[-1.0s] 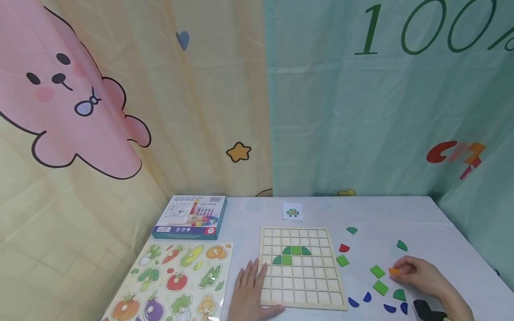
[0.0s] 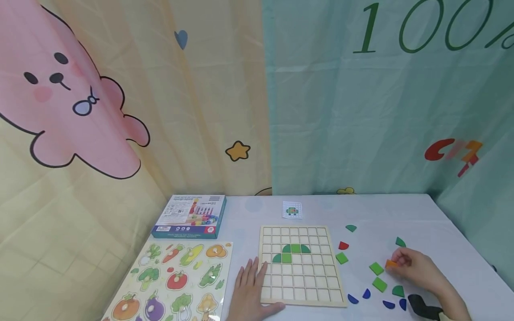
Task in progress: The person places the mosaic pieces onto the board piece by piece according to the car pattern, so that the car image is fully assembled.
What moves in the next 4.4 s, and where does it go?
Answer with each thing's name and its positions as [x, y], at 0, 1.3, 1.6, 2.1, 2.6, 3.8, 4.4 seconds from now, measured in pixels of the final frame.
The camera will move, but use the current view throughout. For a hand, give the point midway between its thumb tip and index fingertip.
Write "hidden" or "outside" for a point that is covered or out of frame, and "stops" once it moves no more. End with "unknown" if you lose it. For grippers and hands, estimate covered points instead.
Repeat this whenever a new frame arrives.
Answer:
orange square tile: [391, 265] [301, 259] stops
right hand: [389, 267] [300, 261] [297, 260] [297, 259] [296, 259] [301, 261] [339, 252]

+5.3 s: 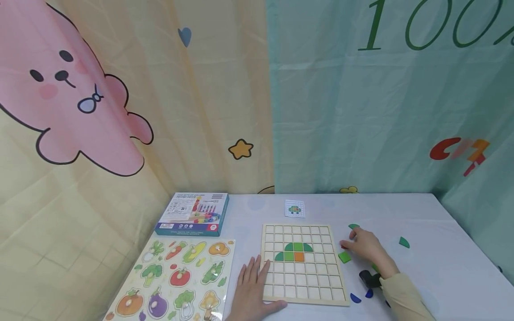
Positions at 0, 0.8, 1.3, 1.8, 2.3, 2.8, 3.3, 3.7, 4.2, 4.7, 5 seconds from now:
red quarter-circle tile: [345, 243] [351, 243] [352, 243] [351, 242] [352, 243] [340, 244] [315, 255] [309, 254] stops
right hand: [347, 243] [350, 247] [353, 249] [351, 248] [351, 248] [338, 249] [314, 256] [307, 258] [309, 259] stops

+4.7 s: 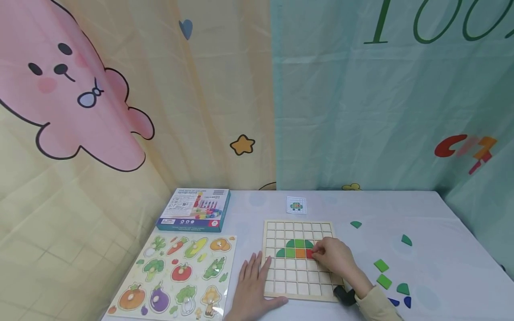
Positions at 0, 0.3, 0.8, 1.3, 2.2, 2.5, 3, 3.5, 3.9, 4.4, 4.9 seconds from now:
dark green quarter-circle tile: [356, 224] [356, 224] [356, 224] [356, 224] [356, 225] [357, 233] [360, 239] [356, 242] [335, 248] [321, 253] [320, 254]
right hand: [311, 257] [312, 259] [332, 255] [357, 250] [359, 228] [361, 237] [363, 245] [355, 246] [335, 250] [321, 254] [321, 256]

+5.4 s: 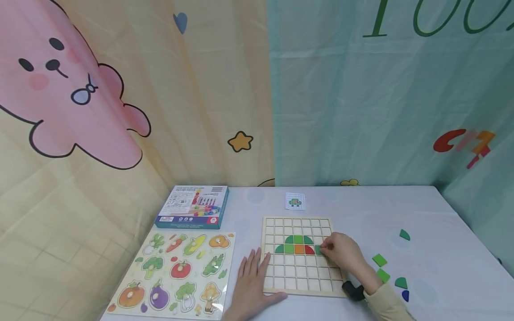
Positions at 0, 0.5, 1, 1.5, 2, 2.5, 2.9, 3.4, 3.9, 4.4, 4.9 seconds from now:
dark green quarter-circle tile: [404, 235] [404, 235] [404, 235] [404, 235] [405, 235] [404, 234] [398, 236] [353, 239] [309, 253] [284, 256] [278, 257]
right hand: [320, 253] [323, 256] [360, 245] [385, 246] [406, 237] [408, 237] [400, 238] [350, 243] [305, 255] [284, 257] [278, 258]

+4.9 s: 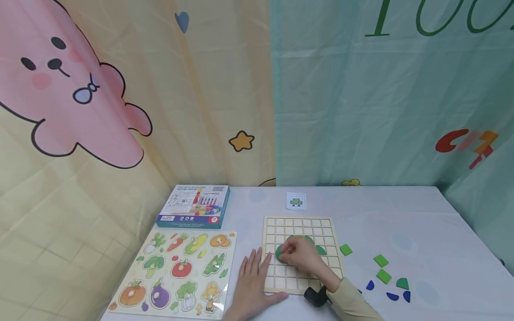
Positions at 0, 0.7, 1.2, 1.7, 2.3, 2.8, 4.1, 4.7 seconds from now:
light green square tile: [346, 250] [346, 250] [346, 250] [346, 250] [346, 250] [347, 250] [332, 252] [292, 259]
right hand: [279, 257] [280, 260] [281, 261] [293, 257] [340, 249] [342, 254] [329, 254] [292, 260]

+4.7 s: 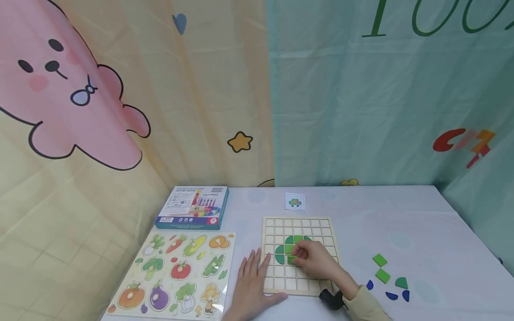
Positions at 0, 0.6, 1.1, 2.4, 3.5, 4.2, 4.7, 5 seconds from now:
light green square tile: [379, 260] [379, 260] [379, 260] [379, 260] [377, 259] [358, 250] [314, 256] [303, 260]
right hand: [292, 260] [288, 258] [289, 261] [381, 264] [379, 263] [358, 254] [314, 260] [303, 263]

